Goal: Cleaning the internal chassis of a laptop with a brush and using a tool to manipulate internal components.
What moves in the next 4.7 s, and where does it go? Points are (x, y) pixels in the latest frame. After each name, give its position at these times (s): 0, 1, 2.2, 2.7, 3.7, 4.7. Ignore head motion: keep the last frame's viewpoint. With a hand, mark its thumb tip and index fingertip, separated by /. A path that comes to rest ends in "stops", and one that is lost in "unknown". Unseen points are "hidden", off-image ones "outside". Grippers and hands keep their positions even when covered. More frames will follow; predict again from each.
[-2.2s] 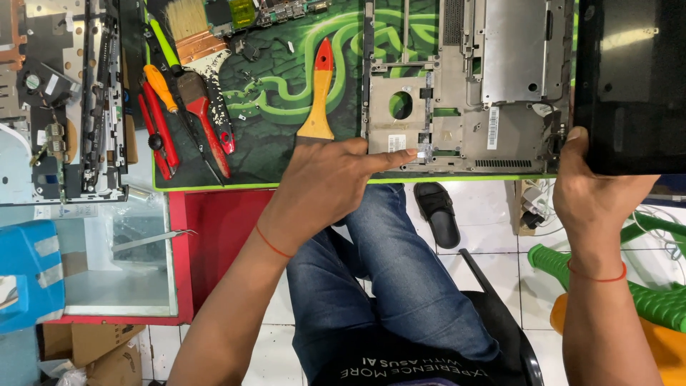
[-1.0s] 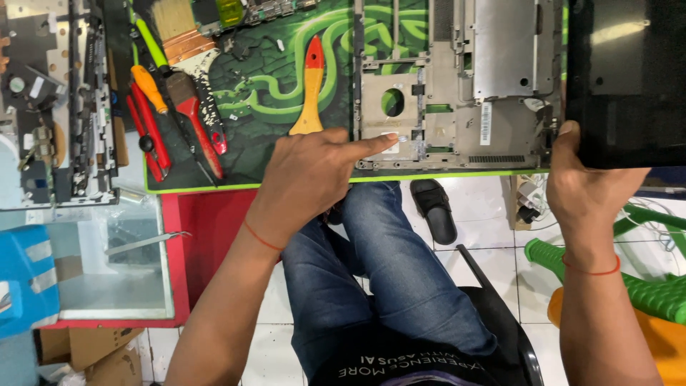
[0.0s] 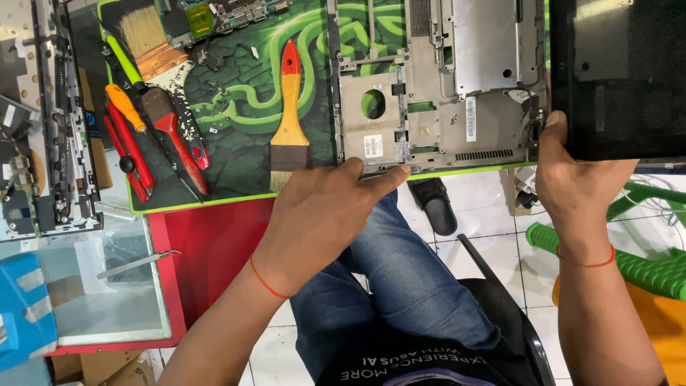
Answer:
left hand: (359, 192)/(405, 168) (392, 190)/(434, 166) (420, 197)/(470, 173) (421, 184)/(471, 163) (417, 183)/(472, 162) (408, 189)/(463, 165)
right hand: (556, 110)/(564, 102) (556, 112)/(558, 102) (553, 113)/(550, 137) stops

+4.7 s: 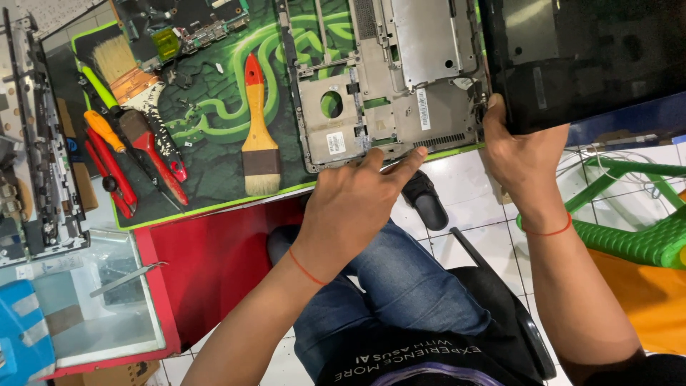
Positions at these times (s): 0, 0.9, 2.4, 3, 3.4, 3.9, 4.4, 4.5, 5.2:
yellow paintbrush with red tip: (257, 129) (257, 129) (316, 105) (346, 91) (395, 113) (318, 132) (317, 141) (306, 123) (260, 122)
left hand: (371, 180)/(417, 152) (261, 218)/(292, 179) (326, 129)/(306, 113) (363, 100)/(341, 105) (403, 128)/(385, 125) (313, 148)/(316, 154) (325, 154)/(307, 157) (311, 148)/(301, 146) (277, 127)/(258, 146)
right hand: (498, 93)/(499, 117) (499, 91)/(503, 78) (497, 92)/(493, 93) (496, 96)/(487, 78) (499, 93)/(500, 118) (496, 93)/(488, 99) (494, 95)/(487, 90) (495, 95)/(489, 91) (499, 93)/(500, 79)

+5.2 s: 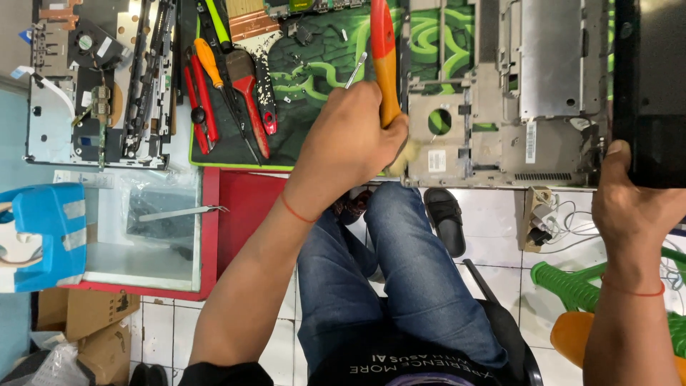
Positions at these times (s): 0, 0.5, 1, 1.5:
open laptop chassis with black screen: (538, 91) (527, 96) (525, 102) (519, 105)
yellow paintbrush with red tip: (389, 99) (374, 101) (371, 131) (385, 187)
left hand: (401, 108)/(373, 122) (385, 118)/(359, 136) (398, 162)/(372, 175) (400, 186)/(394, 187)

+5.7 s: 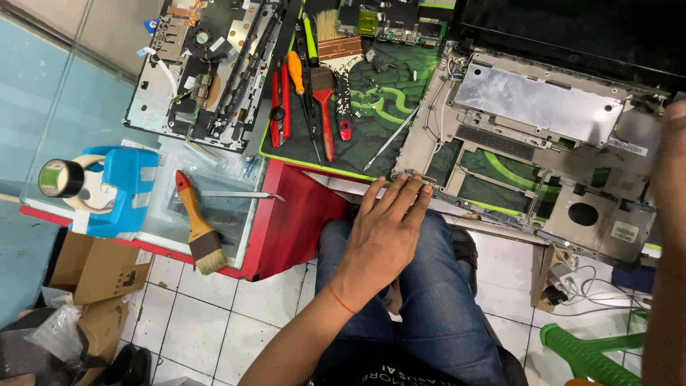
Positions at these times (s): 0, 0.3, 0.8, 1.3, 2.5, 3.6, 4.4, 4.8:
lime green screwdriver: (311, 41) (311, 41) (304, 20) (295, 2) hidden hidden hidden hidden
left hand: (420, 214)/(429, 190) (364, 115)/(370, 119) (299, 47)/(291, 31) (275, 29)/outside (596, 237)/(609, 237) (620, 213)/(635, 205) (626, 203)/(635, 223) (641, 205)/(643, 218)
right hand: (680, 119)/(668, 128) (561, 150)/(590, 124) (573, 151)/(589, 131) (596, 150)/(595, 142) (570, 268)/(574, 225) (580, 234)/(588, 204) (609, 216)/(636, 246) (579, 215)/(601, 234)

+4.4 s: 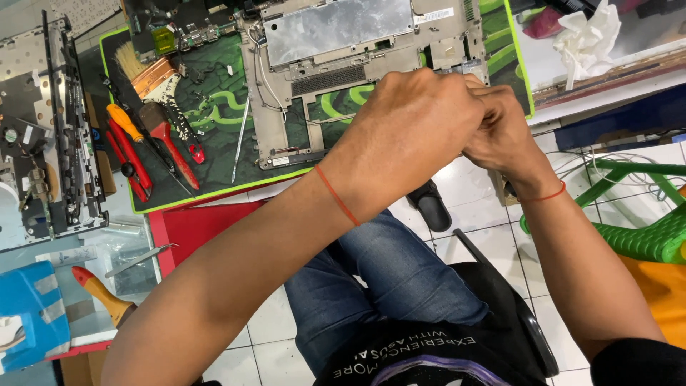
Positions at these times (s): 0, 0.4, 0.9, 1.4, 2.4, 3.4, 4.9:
left hand: (434, 107)/(452, 121) (448, 102)/(458, 112) (455, 106)/(461, 106) (445, 104)/(467, 103) (435, 93)/(448, 93) (292, 133)/(307, 129) (310, 125)/(327, 131)
right hand: (436, 123)/(473, 138) (426, 131)/(453, 138) (461, 121)/(474, 129) (457, 113)/(472, 124) (435, 116)/(448, 124) (414, 126)/(413, 124) (322, 150)/(347, 151)

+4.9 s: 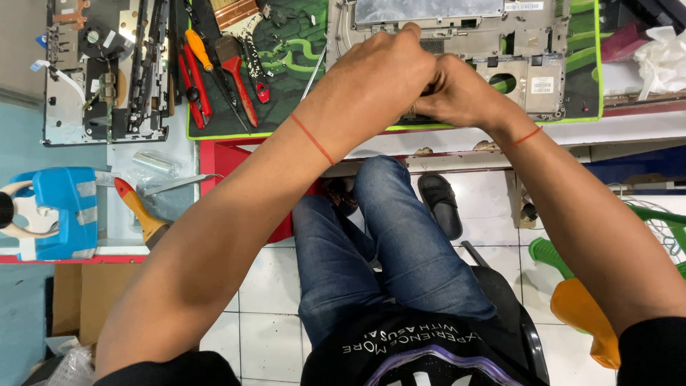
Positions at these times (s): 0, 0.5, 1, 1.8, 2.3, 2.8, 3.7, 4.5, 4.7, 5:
left hand: (394, 76)/(407, 86) (405, 73)/(414, 82) (397, 66)/(411, 67) (396, 76)/(417, 67) (398, 82)/(412, 62) (397, 83)/(423, 40) (310, 90)/(299, 88) (310, 96)/(306, 91) (284, 102)/(312, 99) (293, 92)/(303, 99)
right hand: (392, 107)/(415, 114) (398, 111)/(405, 106) (394, 112)/(403, 101) (390, 107)/(402, 110) (395, 119)/(394, 108) (394, 120)/(396, 110) (397, 119)/(398, 111) (409, 81)/(437, 98) (415, 67)/(434, 90) (430, 29)/(428, 52)

